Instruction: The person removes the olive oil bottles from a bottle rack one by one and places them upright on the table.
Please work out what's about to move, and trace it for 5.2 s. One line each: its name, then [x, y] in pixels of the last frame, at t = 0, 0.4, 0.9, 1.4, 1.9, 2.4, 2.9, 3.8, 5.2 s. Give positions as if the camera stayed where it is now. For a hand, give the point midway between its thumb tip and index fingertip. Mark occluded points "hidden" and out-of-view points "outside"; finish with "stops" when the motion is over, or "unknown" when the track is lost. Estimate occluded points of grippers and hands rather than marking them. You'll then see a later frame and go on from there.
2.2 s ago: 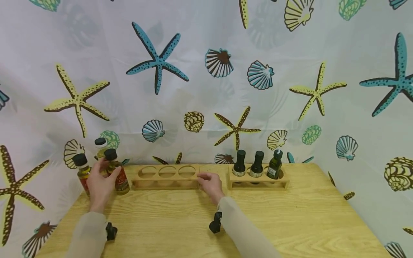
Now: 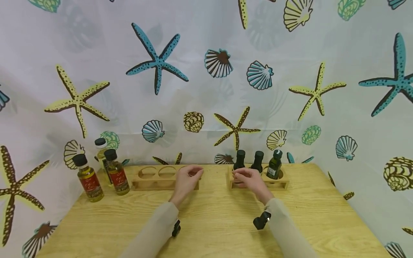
dark green square olive oil bottle: [275, 166] [275, 166] [275, 166] [275, 166] [275, 166] [275, 166] [275, 166] [276, 164] [297, 162]
left hand: [194, 165] [200, 165] [210, 170] [217, 171] [219, 170] stops
right hand: [221, 169] [229, 168] [242, 166] [254, 163] [259, 162] [260, 157] [259, 156] [260, 154] [280, 150]

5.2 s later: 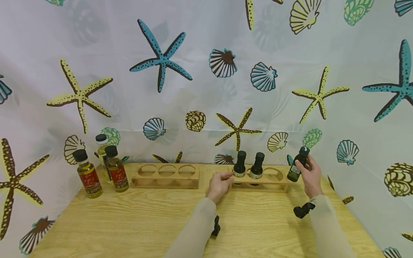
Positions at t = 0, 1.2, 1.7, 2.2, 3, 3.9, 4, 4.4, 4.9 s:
dark green square olive oil bottle: [297, 165] [304, 174] [307, 173] [308, 172] stops
right hand: [281, 152] [286, 161] [290, 160] unknown

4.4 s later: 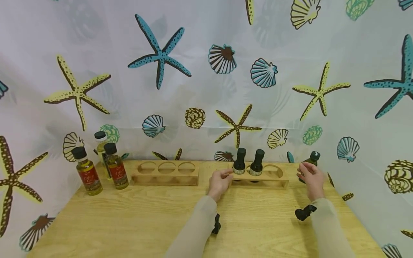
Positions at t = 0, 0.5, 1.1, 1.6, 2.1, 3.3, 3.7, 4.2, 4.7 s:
dark round olive oil bottle with cream label: [257, 165] [257, 165] [257, 165] [257, 165] [256, 165] [259, 161] [262, 158] [270, 157] [280, 157]
right hand: [279, 159] [261, 158] [248, 157] [244, 155] [242, 152] [246, 145] [250, 142] [258, 140] [267, 141]

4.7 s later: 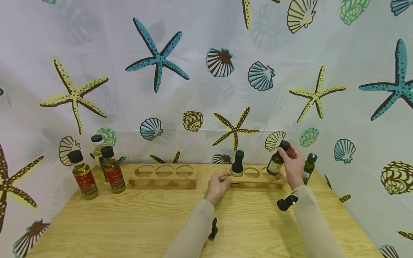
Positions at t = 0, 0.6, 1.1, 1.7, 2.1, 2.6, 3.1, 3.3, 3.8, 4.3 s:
dark round olive oil bottle with cream label: [277, 159] [292, 161] [299, 165] [295, 170] [296, 171] stops
right hand: [265, 143] [277, 144] [284, 148] [283, 154] stops

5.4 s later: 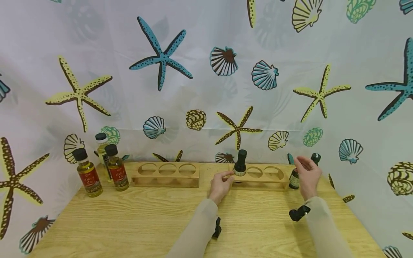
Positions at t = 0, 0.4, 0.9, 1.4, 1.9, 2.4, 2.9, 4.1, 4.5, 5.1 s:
dark round olive oil bottle with cream label: [240, 165] [240, 165] [240, 165] [240, 165] [240, 165] [240, 165] [240, 165] [240, 164] [242, 160] [250, 159]
right hand: [276, 154] [265, 154] [251, 157] [243, 158] [233, 157] [228, 153] [227, 152] [227, 148] [229, 143] [237, 142]

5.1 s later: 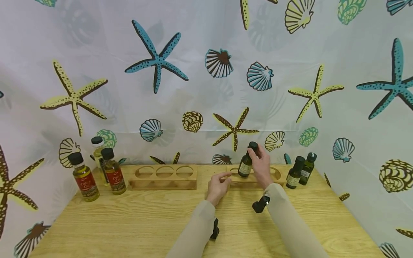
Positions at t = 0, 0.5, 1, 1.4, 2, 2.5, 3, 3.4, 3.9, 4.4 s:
dark round olive oil bottle with cream label: [247, 161] [256, 163] [269, 167] [278, 170] [294, 176] [303, 179] [308, 179] stops
right hand: [234, 144] [242, 145] [254, 148] [263, 151] [277, 157] [287, 158] [292, 160] stops

